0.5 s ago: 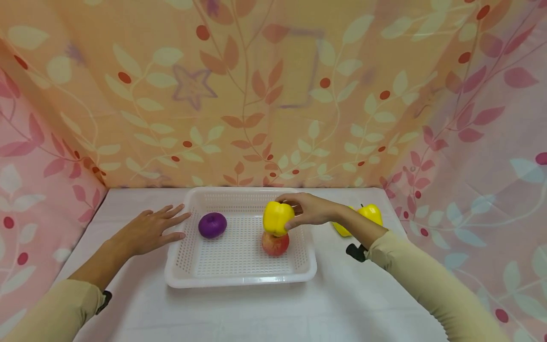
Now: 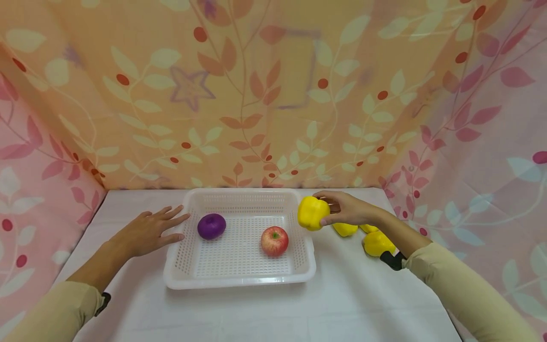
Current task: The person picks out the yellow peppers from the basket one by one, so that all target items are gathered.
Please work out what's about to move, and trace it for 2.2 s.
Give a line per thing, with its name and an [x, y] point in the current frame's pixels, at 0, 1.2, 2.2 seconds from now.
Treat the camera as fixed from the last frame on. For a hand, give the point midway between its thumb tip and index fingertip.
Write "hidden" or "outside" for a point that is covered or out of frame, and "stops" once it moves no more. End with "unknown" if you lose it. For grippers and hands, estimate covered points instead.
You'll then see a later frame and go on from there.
yellow bell pepper: [313, 213] [339, 247] [342, 250]
right hand: [314, 212] [342, 244] [344, 248]

